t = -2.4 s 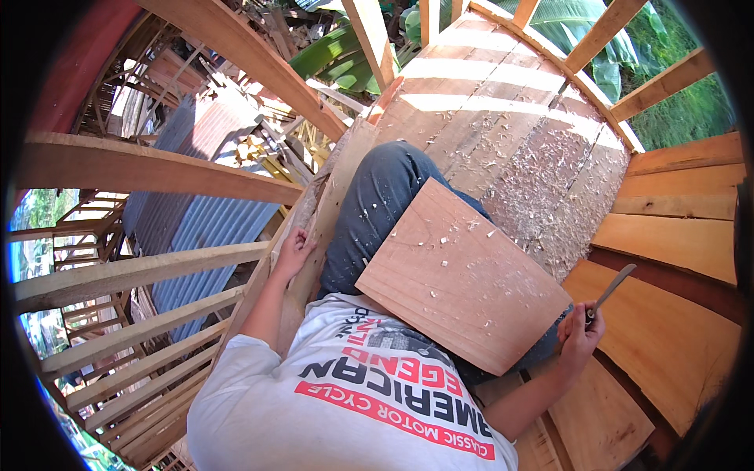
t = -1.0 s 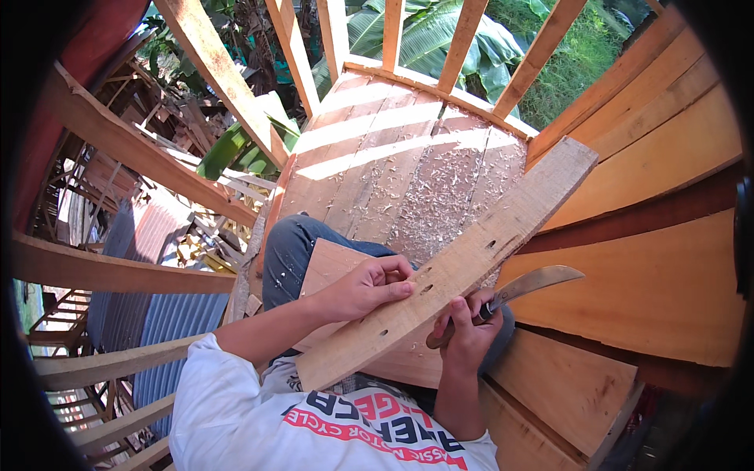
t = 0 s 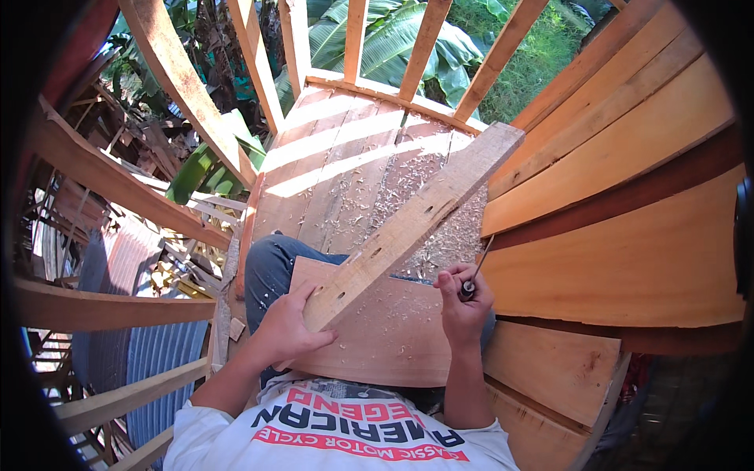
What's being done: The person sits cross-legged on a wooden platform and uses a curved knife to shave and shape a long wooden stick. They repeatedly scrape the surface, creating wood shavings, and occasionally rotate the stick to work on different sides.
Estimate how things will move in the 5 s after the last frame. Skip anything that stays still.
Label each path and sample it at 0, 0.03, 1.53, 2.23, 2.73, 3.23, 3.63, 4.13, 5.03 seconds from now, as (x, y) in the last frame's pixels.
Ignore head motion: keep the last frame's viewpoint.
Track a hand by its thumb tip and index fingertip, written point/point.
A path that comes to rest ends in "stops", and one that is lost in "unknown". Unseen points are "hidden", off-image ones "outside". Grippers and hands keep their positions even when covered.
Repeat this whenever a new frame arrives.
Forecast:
long wooden plank with holes: (418, 220) (409, 215) (315, 187) (449, 190) (460, 192) (452, 198) (451, 221) (448, 227) (444, 238)
curved knife with dark handle: (477, 271) (483, 271) (491, 305) (431, 299) (439, 300) (444, 299) (482, 280) (493, 277) (446, 306)
left hand: (332, 334)/(318, 293) (327, 329)/(312, 289) (296, 300)/(282, 270) (367, 315)/(348, 272) (375, 327)/(348, 281) (368, 338)/(343, 293) (367, 353)/(343, 304) (367, 357)/(342, 311) (366, 359)/(343, 316)
right hand: (447, 274)/(454, 288) (456, 275)/(460, 288) (467, 307)/(473, 318) (415, 307)/(437, 316) (420, 307)/(450, 317) (432, 303)/(464, 313) (468, 287)/(489, 307) (480, 280)/(497, 303) (427, 311)/(451, 319)

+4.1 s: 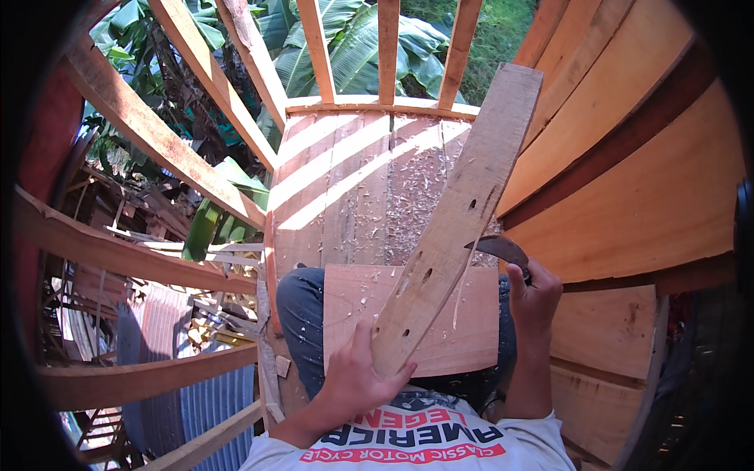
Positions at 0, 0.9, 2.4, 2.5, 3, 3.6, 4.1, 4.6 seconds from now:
long wooden plank with holes: (461, 219) (462, 230) (454, 244) (454, 245) (456, 241) (450, 242) (453, 250) (436, 243)
curved knife with dark handle: (516, 256) (478, 295) (482, 277) (487, 275) (517, 245) (481, 279) (485, 282) (467, 275)
left hand: (412, 364)/(379, 326) (413, 366)/(381, 330) (405, 373)/(374, 339) (404, 376)/(372, 342) (403, 375)/(371, 343) (394, 369)/(360, 337) (392, 377)/(359, 346) (378, 366)/(351, 334)
right hand: (504, 262)/(526, 280) (461, 306)/(486, 306) (470, 286)/(489, 291) (476, 282)/(495, 287) (490, 269)/(504, 283) (470, 289)/(488, 300) (469, 291)/(486, 301) (451, 292)/(468, 305)

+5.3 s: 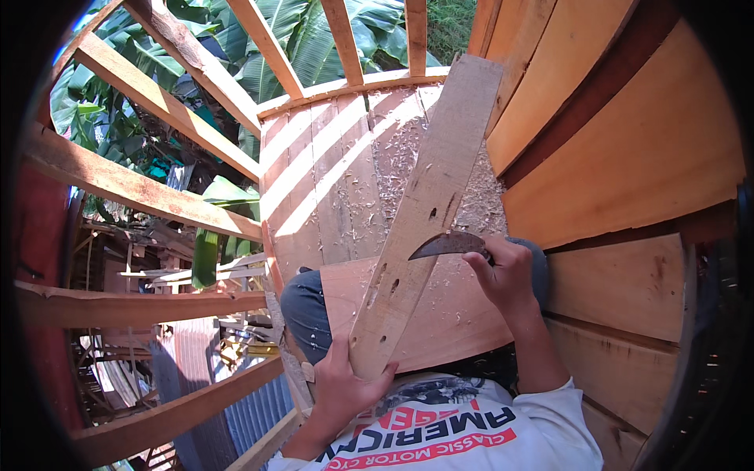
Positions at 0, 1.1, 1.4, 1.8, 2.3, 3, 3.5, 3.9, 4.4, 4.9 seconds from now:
long wooden plank with holes: (426, 217) (430, 222) (450, 222) (455, 239) (442, 236) (432, 225) (427, 221) (436, 218) (441, 226) (441, 230)
curved knife with dark handle: (471, 244) (471, 251) (450, 301) (490, 243) (486, 230) (477, 224) (486, 214) (449, 286) (459, 270) (470, 252)
left hand: (394, 366)/(359, 339) (392, 366)/(360, 338) (401, 365)/(364, 334) (411, 363)/(378, 333) (409, 364)/(373, 335) (399, 368)/(364, 341) (397, 367)/(362, 342) (402, 364)/(366, 337) (405, 368)/(371, 341) (407, 371)/(375, 343)
right hand: (459, 256)/(487, 262) (449, 285)/(473, 283) (441, 312)/(468, 301) (473, 261)/(488, 269) (471, 265)/(480, 280) (465, 235)/(482, 246) (477, 224)/(488, 236) (441, 293)/(461, 280) (458, 259)/(477, 255) (478, 235)/(489, 242)

